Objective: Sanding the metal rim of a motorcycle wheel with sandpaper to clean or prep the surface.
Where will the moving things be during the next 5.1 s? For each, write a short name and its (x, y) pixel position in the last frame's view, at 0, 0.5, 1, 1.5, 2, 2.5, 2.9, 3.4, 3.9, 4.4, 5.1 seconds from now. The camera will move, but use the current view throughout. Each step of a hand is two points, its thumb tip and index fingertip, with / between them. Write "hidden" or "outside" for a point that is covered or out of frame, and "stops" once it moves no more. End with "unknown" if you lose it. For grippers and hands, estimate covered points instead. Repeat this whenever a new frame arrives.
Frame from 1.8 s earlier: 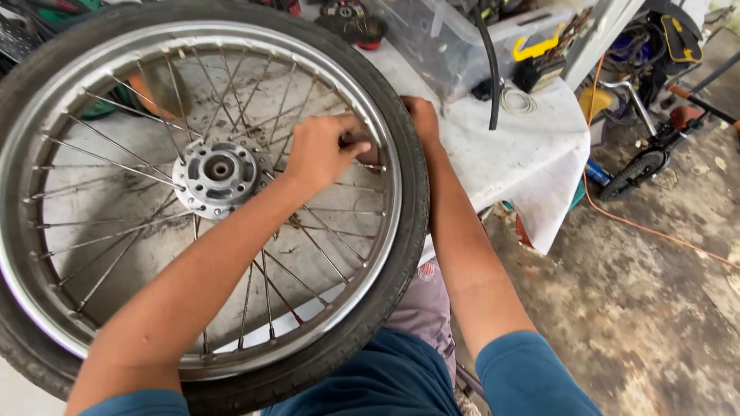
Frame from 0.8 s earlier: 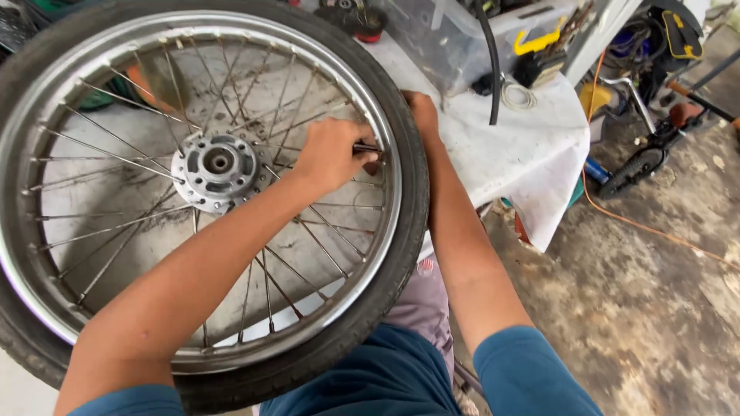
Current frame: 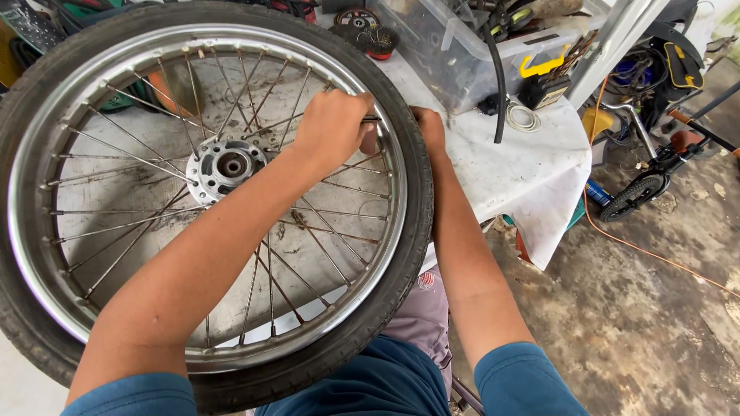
folded brown sandpaper: (369, 132) (374, 142) (374, 146) (378, 144) (375, 138) (383, 133) (378, 145) (372, 146) (383, 142) (372, 134) (376, 142)
left hand: (367, 125)/(361, 116) (374, 142)/(372, 136) (377, 150)/(375, 142) (384, 144)/(381, 136) (377, 136)/(371, 129) (387, 134)/(388, 117) (380, 148)/(377, 133) (376, 147)/(370, 141) (375, 143)/(368, 141) (371, 121)/(369, 117) (368, 123)/(364, 124)
right hand: (402, 112)/(401, 119) (403, 109)/(404, 116) (398, 122)/(397, 125) (404, 128)/(403, 132) (404, 114)/(403, 121) stops

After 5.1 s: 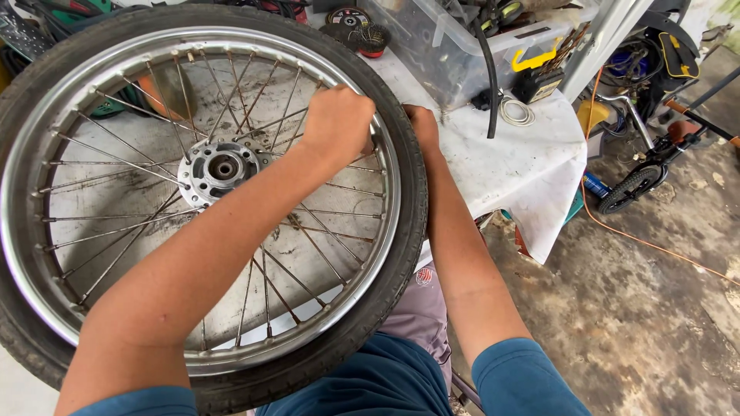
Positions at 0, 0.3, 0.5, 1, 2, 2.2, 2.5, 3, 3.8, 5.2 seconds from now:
left hand: (361, 122)/(357, 124) (357, 150)/(357, 156) (364, 126)/(359, 129) (371, 123)/(375, 118) (368, 145)/(373, 146) (370, 137)/(372, 134) (369, 133)/(368, 136) (378, 135)/(380, 132) (374, 123)/(379, 117) (375, 124)/(377, 116)

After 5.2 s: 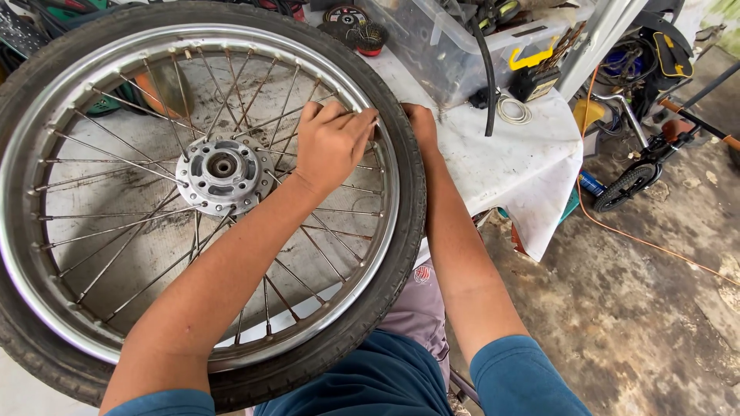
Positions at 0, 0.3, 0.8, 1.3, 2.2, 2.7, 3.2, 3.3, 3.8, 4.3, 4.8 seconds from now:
folded brown sandpaper: (372, 132) (361, 124) (335, 113) (346, 109) (358, 125) (357, 120) (356, 114) (353, 115) (365, 116) (355, 115) (354, 118)
left hand: (371, 122)/(373, 115) (367, 111)/(362, 103) (327, 113)/(323, 106) (329, 105)/(339, 106) (329, 115)/(343, 117) (339, 115)/(347, 118) (357, 103)/(351, 110) (349, 103)/(348, 112) (366, 112)/(360, 116) (350, 108)/(347, 116) (360, 122)/(369, 118)

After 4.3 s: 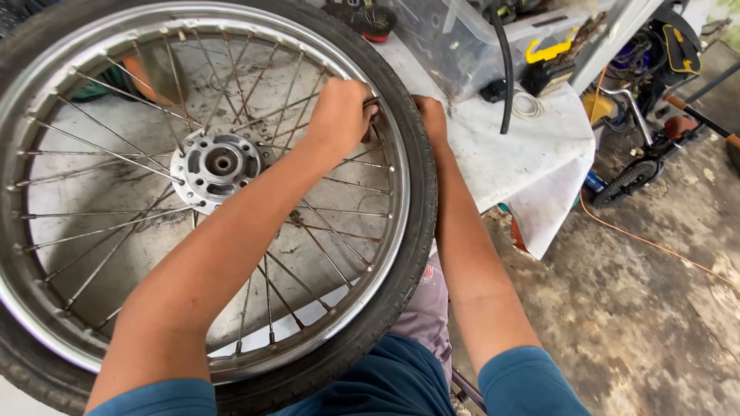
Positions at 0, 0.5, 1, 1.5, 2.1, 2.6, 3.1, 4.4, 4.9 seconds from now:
folded brown sandpaper: (369, 116) (368, 119) (364, 121) (359, 38) (364, 96) (342, 100) (342, 100) (331, 106) (347, 106)
spoked motorcycle wheel with tire: (219, 169) (221, 169) (220, 170) (214, 175) (226, 177) (233, 176) stops
left hand: (363, 107)/(360, 116) (375, 123)/(384, 120) (373, 117)/(375, 115) (359, 25)/(352, 27) (235, 101)/(225, 67) (235, 98)/(232, 80) (231, 102)/(232, 82) stops
right hand: (404, 111)/(410, 115) (405, 104)/(409, 114) (406, 97)/(405, 116) (451, 55)/(446, 26) (372, 101)/(367, 88) (361, 112)/(345, 104) (372, 103)/(339, 97) (339, 111)/(344, 104) (367, 108)/(344, 107)

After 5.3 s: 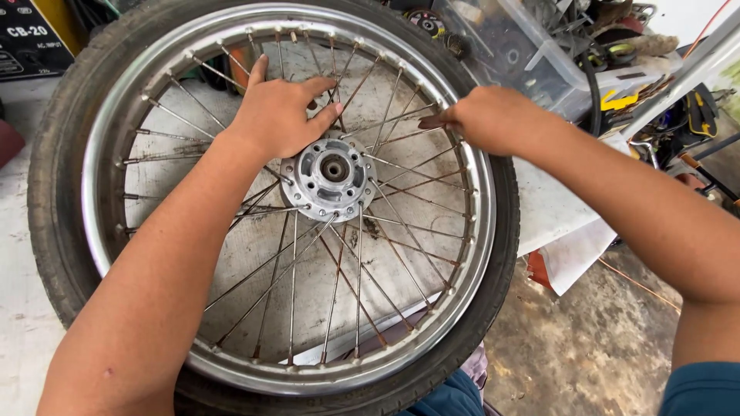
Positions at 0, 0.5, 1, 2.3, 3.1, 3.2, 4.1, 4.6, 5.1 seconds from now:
folded brown sandpaper: (432, 121) (424, 114) (425, 123) (427, 118) (466, 121) (462, 117) (432, 82) (417, 100) (433, 82)
right hand: (450, 128)/(438, 129) (457, 123)/(431, 112) (444, 127)/(431, 121) (452, 118)/(426, 111) (491, 135)/(457, 118) (479, 128)/(453, 116) (434, 83)/(433, 64) (419, 105)/(417, 92) (435, 77)/(437, 69)

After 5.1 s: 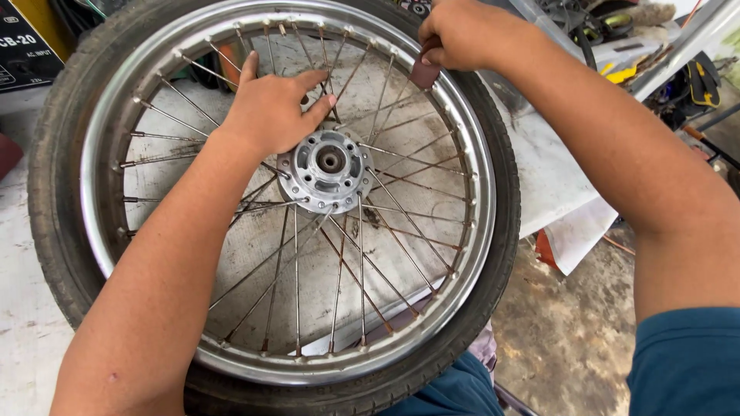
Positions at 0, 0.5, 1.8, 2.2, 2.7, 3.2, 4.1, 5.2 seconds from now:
folded brown sandpaper: (425, 69) (427, 69) (413, 98) (414, 89) (411, 97) (401, 72) (403, 69) (377, 56)
right hand: (428, 64)/(430, 55) (440, 62)/(429, 55) (413, 88)/(407, 87) (425, 85)/(411, 84) (421, 85)/(406, 85) (414, 70)/(406, 61) (415, 59)/(400, 58) (394, 42)/(373, 46)

